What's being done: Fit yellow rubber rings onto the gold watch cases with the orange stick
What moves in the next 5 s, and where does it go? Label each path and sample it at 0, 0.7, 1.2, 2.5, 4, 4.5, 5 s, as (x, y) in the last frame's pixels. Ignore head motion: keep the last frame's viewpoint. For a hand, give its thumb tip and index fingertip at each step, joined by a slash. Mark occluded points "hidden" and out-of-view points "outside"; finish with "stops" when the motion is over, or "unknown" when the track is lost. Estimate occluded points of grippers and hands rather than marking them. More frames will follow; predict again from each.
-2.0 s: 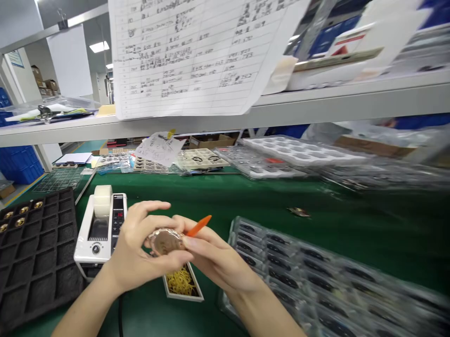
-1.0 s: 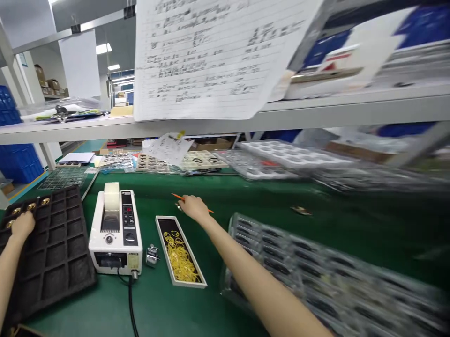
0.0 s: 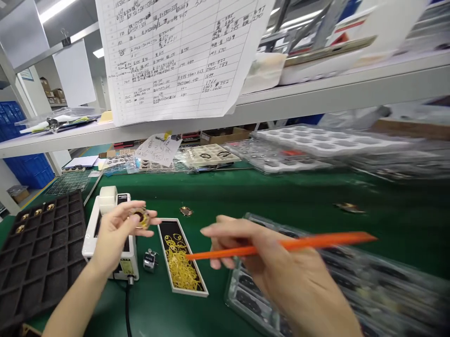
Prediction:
orange stick: (281, 246) (241, 242) (206, 263) (265, 235) (196, 219) (426, 320) (300, 261)
gold watch case: (141, 219) (155, 212) (151, 209) (162, 219) (149, 200) (132, 192) (148, 198)
left hand: (144, 215)/(147, 206) (146, 213)/(158, 203) (145, 206)/(151, 197) (173, 218)/(171, 210) (148, 198)/(147, 190) (127, 189)/(129, 182) (142, 195)/(145, 186)
right hand: (250, 229)/(202, 233) (197, 227)/(183, 229) (182, 244)/(162, 249) (230, 214)/(202, 216) (190, 221)/(189, 224) (379, 312)/(398, 326) unknown

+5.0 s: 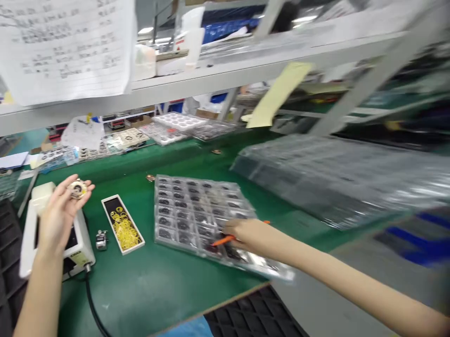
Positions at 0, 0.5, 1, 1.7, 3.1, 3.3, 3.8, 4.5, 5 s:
orange stick: (177, 198) (126, 190) (117, 186) (113, 190) (122, 208) (123, 210) (124, 214) (124, 212) (131, 216)
gold watch case: (77, 189) (88, 195) (98, 194) (101, 193) (100, 204) (100, 204) (100, 203) (100, 202) (96, 210)
round metal case back: hidden (108, 195) (98, 194) (101, 195) hidden hidden hidden hidden hidden
left hand: (73, 187)/(76, 177) (83, 192)/(90, 182) (94, 190)/(99, 182) (97, 194)/(104, 184) (106, 199)/(99, 198) (106, 200)/(101, 195) (103, 204)/(104, 197) (102, 201)/(97, 204) (107, 208)/(98, 211)

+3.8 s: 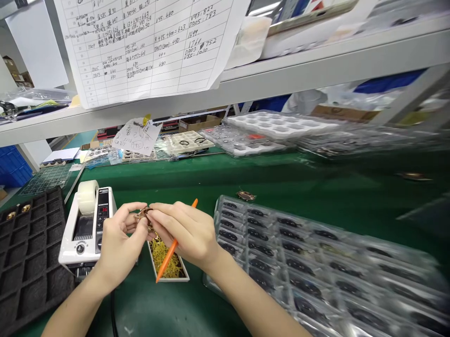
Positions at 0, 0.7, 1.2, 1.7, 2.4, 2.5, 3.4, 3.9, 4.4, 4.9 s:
orange stick: (176, 242) (176, 239) (186, 247) (182, 228) (182, 223) (183, 228) (221, 199) (187, 204) (178, 210) (175, 211)
gold watch case: (145, 217) (140, 216) (139, 225) (137, 218) (137, 233) (134, 243) (182, 207) hidden (137, 228) (134, 227)
round metal case back: hidden hidden hidden hidden hidden hidden (169, 190) (151, 215) (147, 220) (144, 219)
piece of clear tape: hidden hidden hidden hidden hidden hidden hidden (141, 237) (145, 221) (144, 220)
left hand: (147, 218)/(150, 210) (148, 215)/(140, 216) (154, 226)/(142, 225) (154, 219)/(147, 223) (143, 220)/(155, 207) (145, 224)/(154, 206) (103, 269)/(107, 277) (138, 221)/(132, 240) (140, 218)/(138, 234) (138, 216)/(134, 230)
right hand: (154, 217)/(148, 217) (154, 212)/(154, 215) (155, 222)/(159, 235) (151, 214)/(163, 233) (148, 216)/(154, 232) (149, 221)/(154, 232) (176, 197)/(179, 199) (163, 216)/(160, 219) (156, 220)/(158, 226) (152, 220)/(156, 225)

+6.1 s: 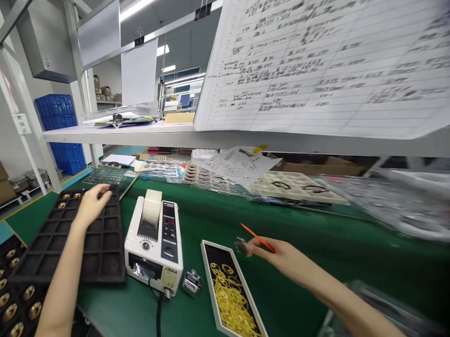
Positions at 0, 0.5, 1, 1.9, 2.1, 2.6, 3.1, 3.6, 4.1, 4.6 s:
orange stick: (259, 239) (301, 224) (349, 253) (342, 284) (317, 295) (370, 308) (391, 334) (322, 289) (302, 276) (275, 248)
gold watch case: (243, 247) (284, 245) stops
gold watch case: (62, 205) hidden hidden (238, 226) (232, 223) (254, 238) (241, 238) (251, 249) (259, 256) (227, 226)
left hand: (110, 193)/(111, 189) (67, 201)/(65, 207) unknown
right hand: (244, 243)/(252, 256) (278, 224)/(272, 230) (334, 225)/(307, 251) (290, 258)/(263, 252) (268, 268)/(247, 262) (287, 261)/(280, 245) (305, 272)/(277, 256) (305, 265)/(276, 258) (273, 258)/(270, 266) (260, 249)/(276, 260)

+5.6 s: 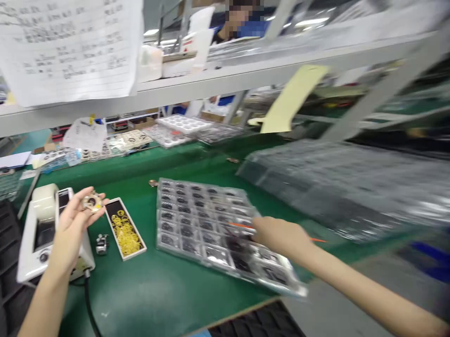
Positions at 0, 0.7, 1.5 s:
orange stick: hidden (127, 188) (116, 193)

